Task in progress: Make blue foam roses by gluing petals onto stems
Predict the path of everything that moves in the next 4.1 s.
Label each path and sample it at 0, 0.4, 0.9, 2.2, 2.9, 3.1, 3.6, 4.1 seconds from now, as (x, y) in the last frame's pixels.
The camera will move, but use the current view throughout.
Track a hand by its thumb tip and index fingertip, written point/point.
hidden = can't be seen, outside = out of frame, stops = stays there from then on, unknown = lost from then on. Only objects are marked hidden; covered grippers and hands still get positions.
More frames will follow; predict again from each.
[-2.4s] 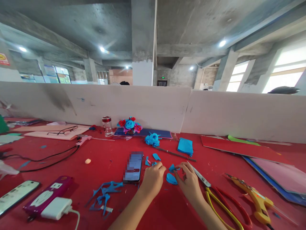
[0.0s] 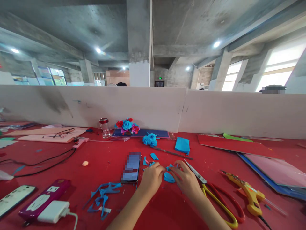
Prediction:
blue foam rosebud on a stem: (169, 167) (170, 167) (171, 165) (171, 167) (175, 172) (172, 171) (164, 165) (151, 147)
left hand: (160, 171)/(165, 172) (161, 171)/(166, 174) (164, 169)/(166, 173) (168, 166)/(169, 170) (174, 174)/(175, 179) (173, 174)/(171, 178) (169, 168)/(167, 170) (153, 154)/(154, 157)
right hand: (173, 170)/(169, 169) (174, 171)/(170, 170) (179, 169)/(173, 165) (166, 178)/(162, 173) (167, 178)/(166, 180) (167, 177)/(167, 180) (166, 175)/(163, 174) (173, 173)/(171, 172)

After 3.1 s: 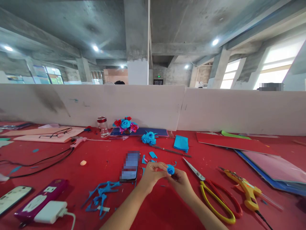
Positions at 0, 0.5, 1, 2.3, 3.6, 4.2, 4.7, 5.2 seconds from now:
blue foam rosebud on a stem: (171, 169) (163, 163) (149, 145) (144, 142) (149, 143) (142, 142) (145, 145) (159, 149)
small stack of blue foam petals: hidden hidden hidden (182, 164) (179, 167) (180, 171) (176, 166) (176, 166)
left hand: (172, 172)/(170, 176) (167, 166)/(166, 168) (151, 152)/(153, 155) (147, 149)/(148, 149) (151, 151)/(150, 152) (146, 149)/(146, 149) (151, 151)/(150, 153) (157, 155)/(159, 156)
right hand: (166, 175)/(166, 179) (165, 173)/(162, 172) (172, 171)/(170, 170) (187, 164)/(185, 164) (173, 175)/(169, 176) (177, 168)/(172, 168) (176, 176)/(168, 171) (173, 174)/(169, 177)

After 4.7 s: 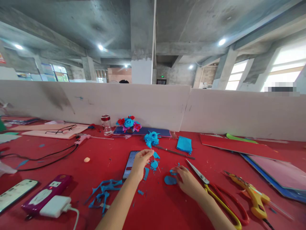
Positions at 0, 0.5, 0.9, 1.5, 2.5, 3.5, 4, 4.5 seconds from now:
blue foam rosebud on a stem: (149, 144) (162, 149) (164, 152) (164, 152) (166, 153) (164, 150) (162, 152) (166, 152)
yellow hot glue gun: (254, 195) (254, 195) (254, 195) (254, 195) (254, 195) (254, 195) (250, 186) (246, 178)
left hand: (155, 151)/(153, 153) (160, 156)/(163, 156) (162, 157)/(166, 159) (161, 156)/(164, 159) (163, 157)/(166, 161) (161, 155)/(163, 158) (159, 153)/(162, 155) (161, 155)/(164, 159)
right hand: (179, 178)/(171, 171) (176, 175)/(172, 178) (177, 173)/(173, 173) (180, 169)/(175, 167) (176, 175)/(177, 181) (178, 184)/(176, 182) unknown

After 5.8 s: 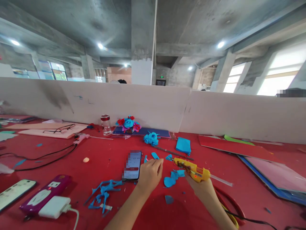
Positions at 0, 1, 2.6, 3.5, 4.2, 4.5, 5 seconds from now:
blue foam rosebud on a stem: (169, 157) (169, 159) (164, 153) (165, 154) (166, 154) (169, 158) (170, 166)
yellow hot glue gun: (196, 172) (196, 174) (255, 195) (256, 198) stops
thin blue foam petal: (169, 199) (169, 199) (169, 199) (173, 203) (181, 167) (174, 163) (172, 167)
left hand: (160, 163)/(164, 161) (161, 164)/(164, 162) (159, 157)/(161, 160) (160, 158)/(162, 161) (163, 161)/(164, 163) (164, 162)/(165, 166) (163, 168)/(164, 169)
right hand: (185, 173)/(185, 174) (187, 175)/(185, 171) (216, 192)/(216, 190) (175, 206)/(173, 206) (179, 167)/(177, 168) (178, 164)/(176, 164) (174, 167)/(173, 170)

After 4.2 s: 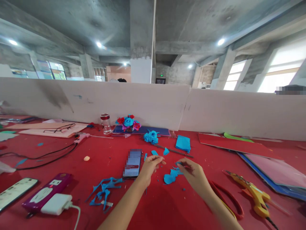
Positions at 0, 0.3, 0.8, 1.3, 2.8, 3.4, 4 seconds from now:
blue foam rosebud on a stem: (166, 151) (168, 156) (170, 163) (170, 165) (170, 166) stops
thin blue foam petal: (181, 164) (174, 161) (172, 164) (171, 165) (171, 166) stops
left hand: (163, 158)/(163, 160) (163, 160)/(164, 164) (163, 166)/(164, 167) (163, 167)/(164, 168) (163, 166)/(164, 168) (164, 167)/(165, 170) (164, 167)/(167, 168)
right hand: (178, 164)/(177, 165) (177, 161)/(176, 161) (174, 165)/(173, 167) (173, 165)/(174, 167) (174, 166)/(173, 171) (174, 164)/(175, 166) (176, 166)/(171, 165)

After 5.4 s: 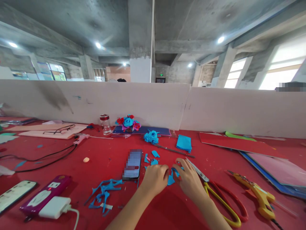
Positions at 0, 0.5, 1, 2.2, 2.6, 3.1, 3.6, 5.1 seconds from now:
blue foam rosebud on a stem: (174, 170) (169, 153) (177, 161) (178, 165) (179, 166) (179, 166) (173, 164) (166, 152)
left hand: (167, 170)/(168, 173) (165, 160)/(167, 163) (172, 167)/(173, 172) (175, 170)/(175, 175) (174, 169)/(175, 175) (176, 168)/(176, 175) (174, 167)/(173, 170) (171, 162)/(172, 163)
right hand: (177, 170)/(172, 168) (200, 157)/(197, 163) (179, 166)/(179, 159) (179, 168)/(178, 164) (179, 169)/(179, 166) (180, 169)/(179, 165) (179, 168)/(176, 163) (171, 174)/(166, 174)

